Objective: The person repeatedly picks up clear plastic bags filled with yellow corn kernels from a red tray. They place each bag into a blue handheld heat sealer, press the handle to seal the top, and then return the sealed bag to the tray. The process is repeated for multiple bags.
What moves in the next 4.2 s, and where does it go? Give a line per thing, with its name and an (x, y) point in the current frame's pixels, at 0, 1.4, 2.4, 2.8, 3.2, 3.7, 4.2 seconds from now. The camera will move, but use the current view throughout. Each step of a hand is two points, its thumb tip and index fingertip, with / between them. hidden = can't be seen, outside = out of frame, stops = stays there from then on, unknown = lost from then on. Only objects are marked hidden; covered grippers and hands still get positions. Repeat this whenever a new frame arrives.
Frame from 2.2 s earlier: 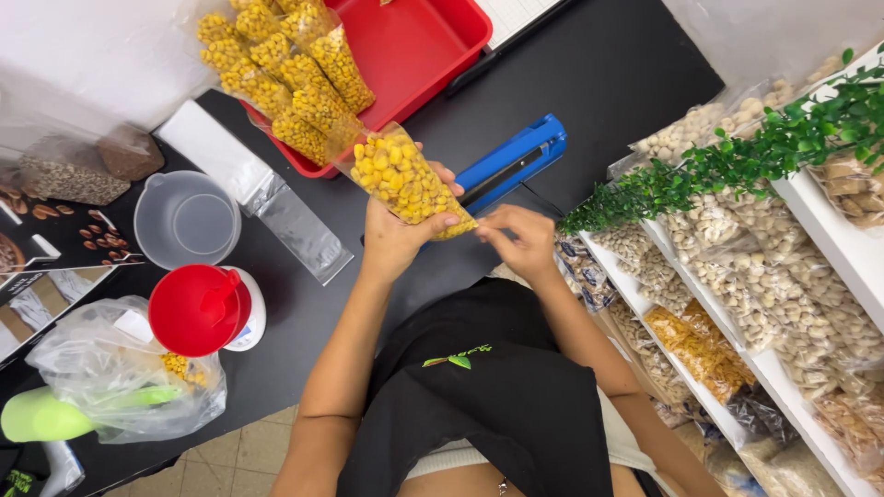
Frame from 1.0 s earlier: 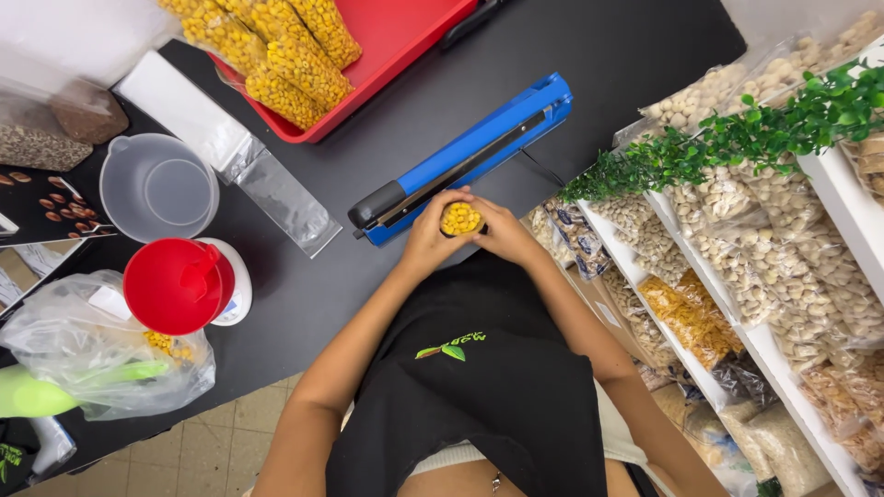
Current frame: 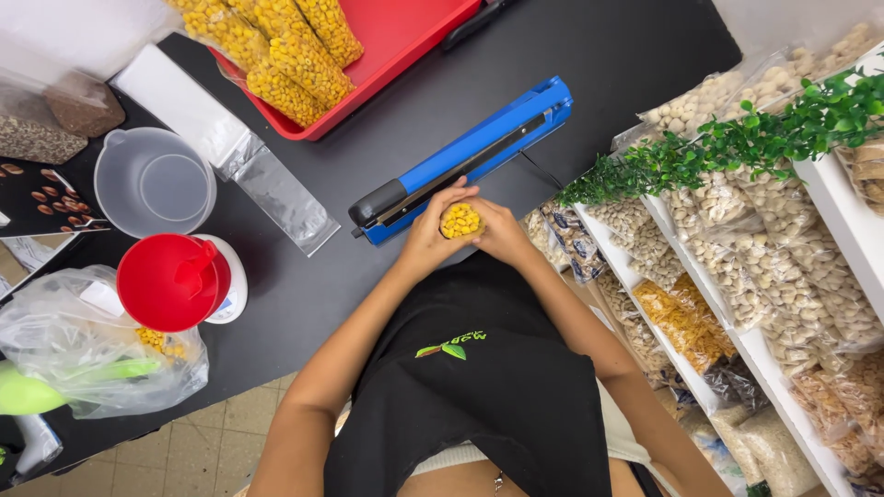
left hand: (485, 239)/(469, 192) (479, 235)/(466, 189) (470, 239)/(455, 186) (471, 234)/(454, 183) (460, 238)/(450, 195) (458, 222)/(452, 202) (445, 210)/(447, 202)
right hand: (456, 237)/(456, 202) (457, 233)/(461, 197) (454, 234)/(457, 190) (456, 235)/(461, 186) (460, 231)/(460, 194) (459, 214)/(458, 206) (463, 200)/(463, 203)

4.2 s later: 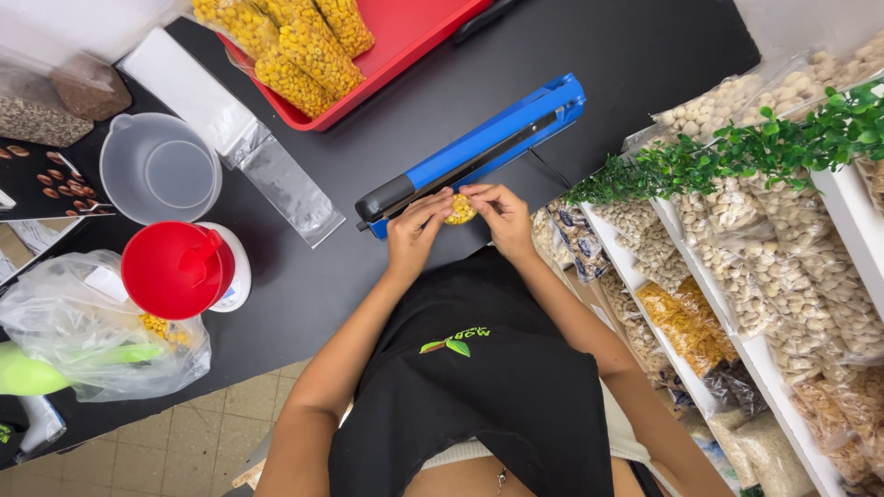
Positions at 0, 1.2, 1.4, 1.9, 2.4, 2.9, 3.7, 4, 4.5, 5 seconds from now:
clear plastic bag of yellow corn kernels: (460, 210) (458, 215) (461, 222) (460, 229) (456, 229) (458, 231) (454, 235) (456, 229) (459, 223) (467, 224)
left hand: (452, 208)/(454, 200) (450, 203)/(453, 199) (445, 202)/(450, 200) (432, 198)/(437, 200) (453, 213)/(445, 195) (451, 206)/(453, 202) (447, 204)/(448, 203) (441, 198)/(442, 196) (425, 183)/(413, 178) (422, 180)/(423, 179)
right hand: (470, 199)/(470, 202) (469, 192)/(469, 197) (467, 189)/(468, 194) (464, 191)/(463, 194) (464, 193)/(463, 194) (469, 198)/(466, 199) (453, 203)/(460, 183) (456, 191)/(464, 176) (453, 174)/(460, 171) (447, 164)/(462, 167)

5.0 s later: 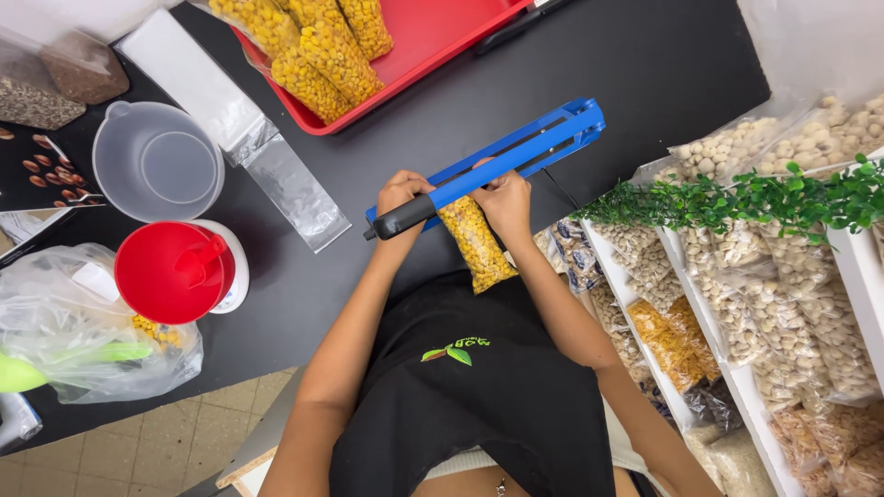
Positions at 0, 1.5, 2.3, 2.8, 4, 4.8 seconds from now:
clear plastic bag of yellow corn kernels: (475, 242) (474, 243) (475, 245) (472, 231) (498, 251) (505, 244)
left hand: (433, 194)/(435, 194) (435, 194)/(427, 187) (445, 206)/(436, 203) (438, 205)/(436, 207) (497, 260)/(496, 217) (489, 239)/(485, 217)
right hand: (459, 180)/(474, 183) (461, 184)/(485, 157) (500, 195)/(503, 176) (471, 277)/(492, 213) (477, 274)/(500, 229) (480, 269)/(505, 226)

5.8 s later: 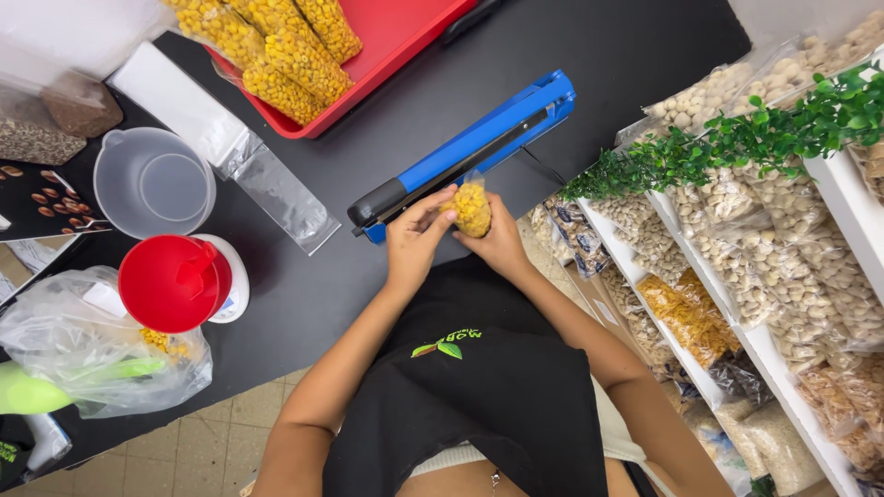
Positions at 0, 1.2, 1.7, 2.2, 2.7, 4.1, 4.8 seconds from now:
clear plastic bag of yellow corn kernels: (470, 208) (465, 220) (458, 221) (452, 223) (455, 224) (452, 242) (451, 241)
left hand: (458, 211)/(455, 191) (459, 207)/(460, 204) (452, 211)/(455, 210) (440, 216)/(444, 215) (452, 218)/(452, 210) (434, 218)/(435, 214) (428, 218)/(432, 215)
right hand: (451, 233)/(474, 192) (466, 207)/(467, 199) (468, 211)/(478, 211) (468, 209)/(471, 208) (465, 212)/(466, 203) (459, 213)/(460, 203) (461, 208)/(460, 198)

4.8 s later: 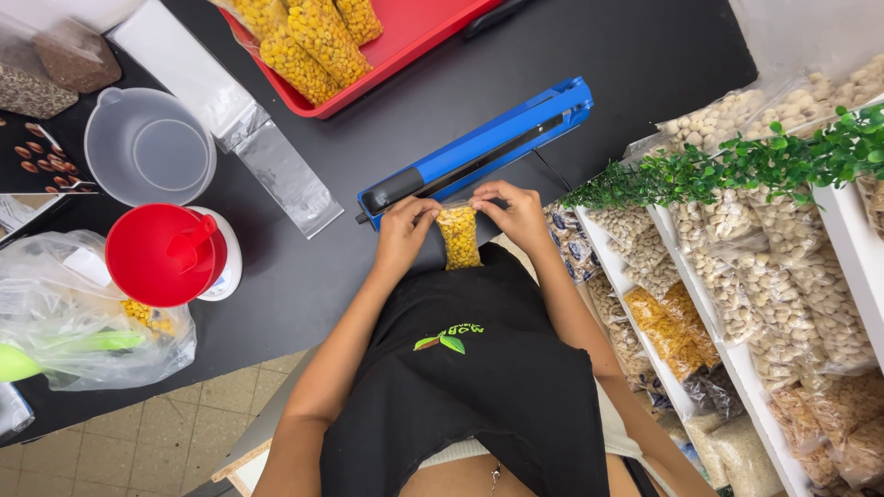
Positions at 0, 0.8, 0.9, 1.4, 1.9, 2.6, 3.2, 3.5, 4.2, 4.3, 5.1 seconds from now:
clear plastic bag of yellow corn kernels: (459, 236) (459, 235) (459, 235) (462, 236) (463, 239) (460, 231) (463, 216) (467, 219) (467, 218) (466, 218) (458, 205)
left hand: (437, 211)/(442, 208) (436, 215)/(440, 213) (436, 214)/(441, 211) (445, 215)/(447, 211) (459, 221)/(457, 204) (446, 207)/(450, 204) (429, 174)/(426, 177) (423, 173)/(423, 178) (421, 174)/(432, 165) (420, 177)/(424, 177) (420, 176)/(417, 173)
right hand: (471, 204)/(472, 193) (476, 207)/(472, 199) (477, 208)/(472, 199) (478, 209)/(471, 202) (464, 215)/(466, 211) (468, 195)/(467, 196) (452, 153)/(456, 151) (452, 155)/(462, 156) (458, 159)/(467, 148) (458, 159)/(468, 149) (458, 258)/(457, 195)

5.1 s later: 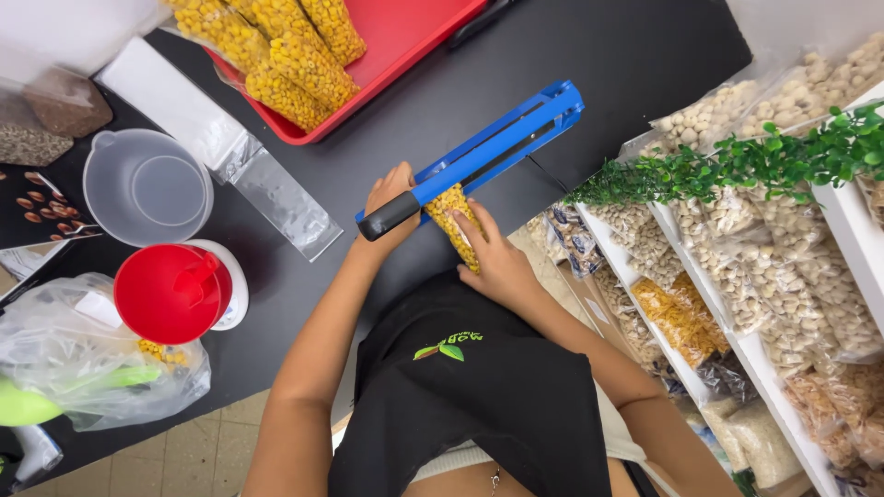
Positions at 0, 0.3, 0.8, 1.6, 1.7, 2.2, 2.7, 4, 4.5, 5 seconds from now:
left hand: (415, 195)/(411, 193) (416, 195)/(412, 201) (424, 200)/(438, 169) (414, 223)/(439, 188) (416, 218)/(446, 181) (439, 216)/(460, 172) (363, 166)/(384, 128) (419, 214)/(400, 186) stops

